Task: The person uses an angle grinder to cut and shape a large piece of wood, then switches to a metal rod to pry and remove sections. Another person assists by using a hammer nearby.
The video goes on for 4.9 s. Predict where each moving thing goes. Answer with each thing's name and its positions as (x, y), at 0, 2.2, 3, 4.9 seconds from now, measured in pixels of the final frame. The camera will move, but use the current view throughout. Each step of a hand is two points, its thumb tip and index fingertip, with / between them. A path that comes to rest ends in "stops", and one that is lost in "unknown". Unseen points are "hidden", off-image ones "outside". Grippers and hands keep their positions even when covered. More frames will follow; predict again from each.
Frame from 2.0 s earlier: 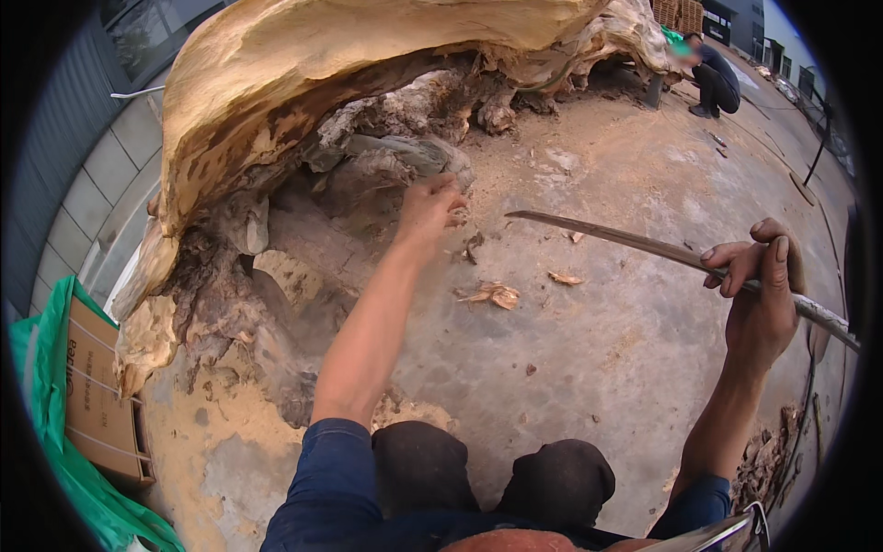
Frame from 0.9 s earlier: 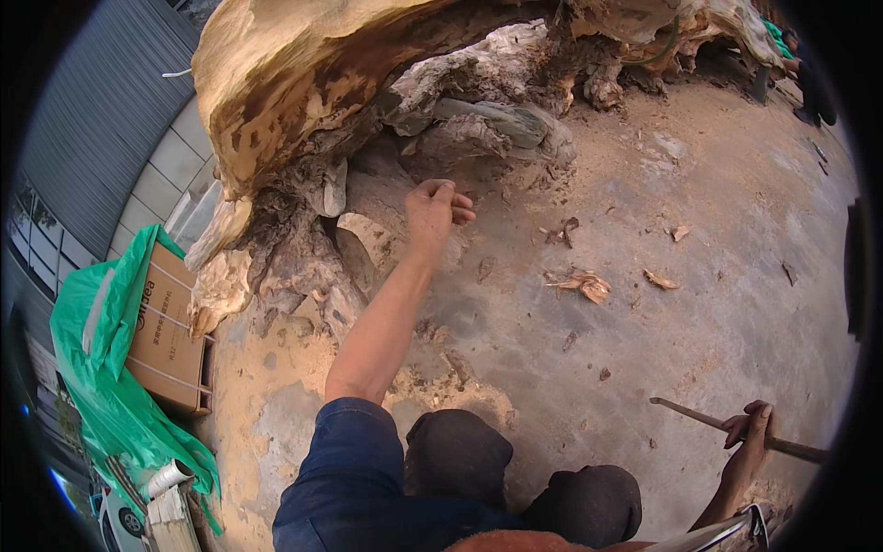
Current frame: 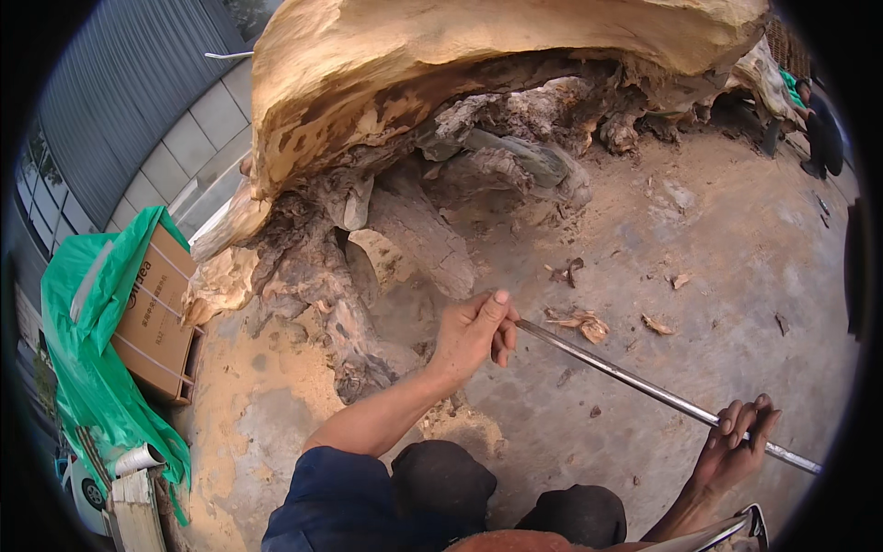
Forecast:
long metal pry rod: (660, 395) (617, 129) (551, 275) (561, 30)
left hand: (496, 286)/(510, 305) (433, 116)/(474, 110) (409, 163)/(451, 176) (362, 120)/(418, 112)

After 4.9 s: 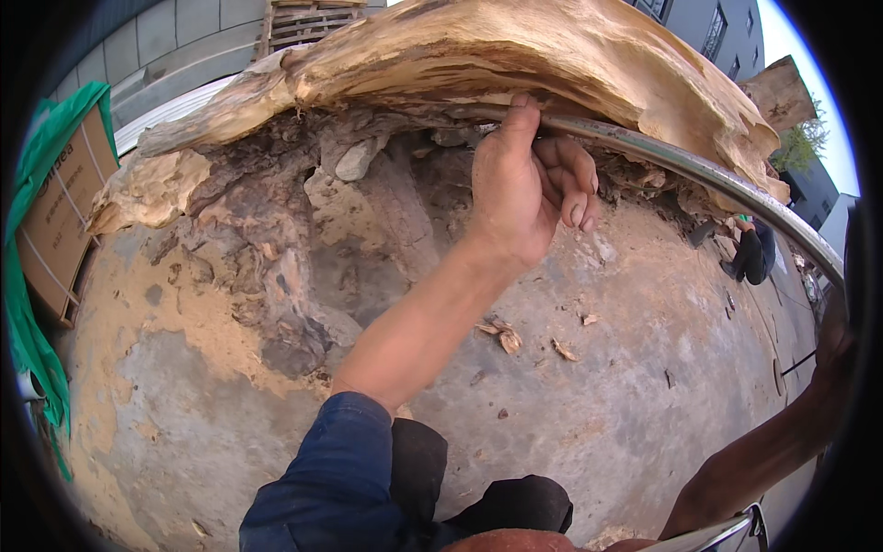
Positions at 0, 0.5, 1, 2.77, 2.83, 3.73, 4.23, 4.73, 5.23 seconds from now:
long metal pry rod: (717, 178) (710, 150) (666, 269) (686, 118) (685, 135) (617, 318) (594, 283) (604, 190) (573, 228)
left hand: (519, 99)/(578, 132) (507, 98)/(553, 111) (493, 174)/(520, 197) (476, 97)/(514, 107) (475, 100)/(511, 109) (458, 188)/(479, 205) (451, 148)/(473, 167) (451, 125)/(477, 154) (441, 134)/(467, 158)

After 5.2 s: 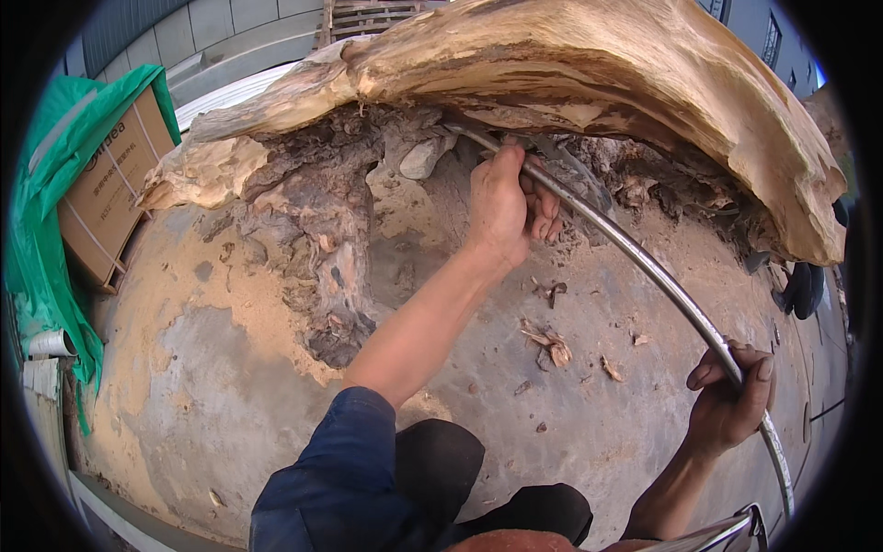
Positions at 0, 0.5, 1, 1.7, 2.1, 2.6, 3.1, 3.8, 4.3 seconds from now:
long metal pry rod: (643, 258) (614, 259) (541, 287) (577, 194) (603, 195) (509, 275) (525, 235) (560, 180) (571, 120)
left hand: (511, 140)/(537, 169) (461, 193)/(477, 211) (433, 134)/(460, 158) (420, 108)/(446, 132) (433, 120)/(456, 147) (424, 152)/(443, 161) (411, 122)/(434, 127) (395, 119)/(428, 125) (382, 119)/(429, 125)
right hand: (775, 348)/(742, 337) (715, 267)/(683, 273) (642, 479)/(636, 410) (790, 279)/(707, 256) (730, 217)/(675, 218) (596, 418)/(591, 364) (647, 344)/(618, 310) (713, 228)/(659, 226) (735, 139)/(672, 148)

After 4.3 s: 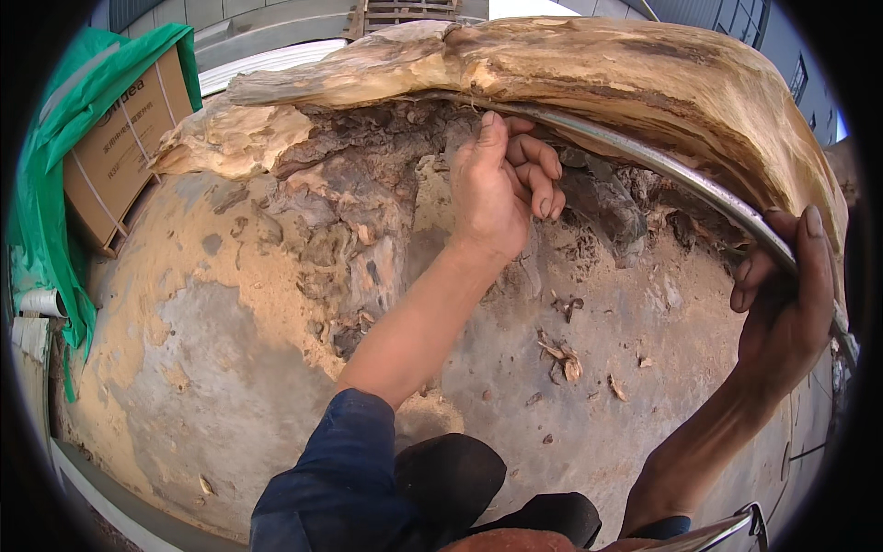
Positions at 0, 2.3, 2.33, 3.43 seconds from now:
long metal pry rod: (690, 178) (671, 224) (663, 241) (453, 310)
left hand: (481, 118)/(531, 136) (542, 220)/(576, 249) (529, 224)/(569, 252) (386, 228)/(386, 237)
right hand: (805, 233)/(757, 222) (812, 336)/(763, 316) (796, 360)/(752, 336) (642, 443)/(625, 434)

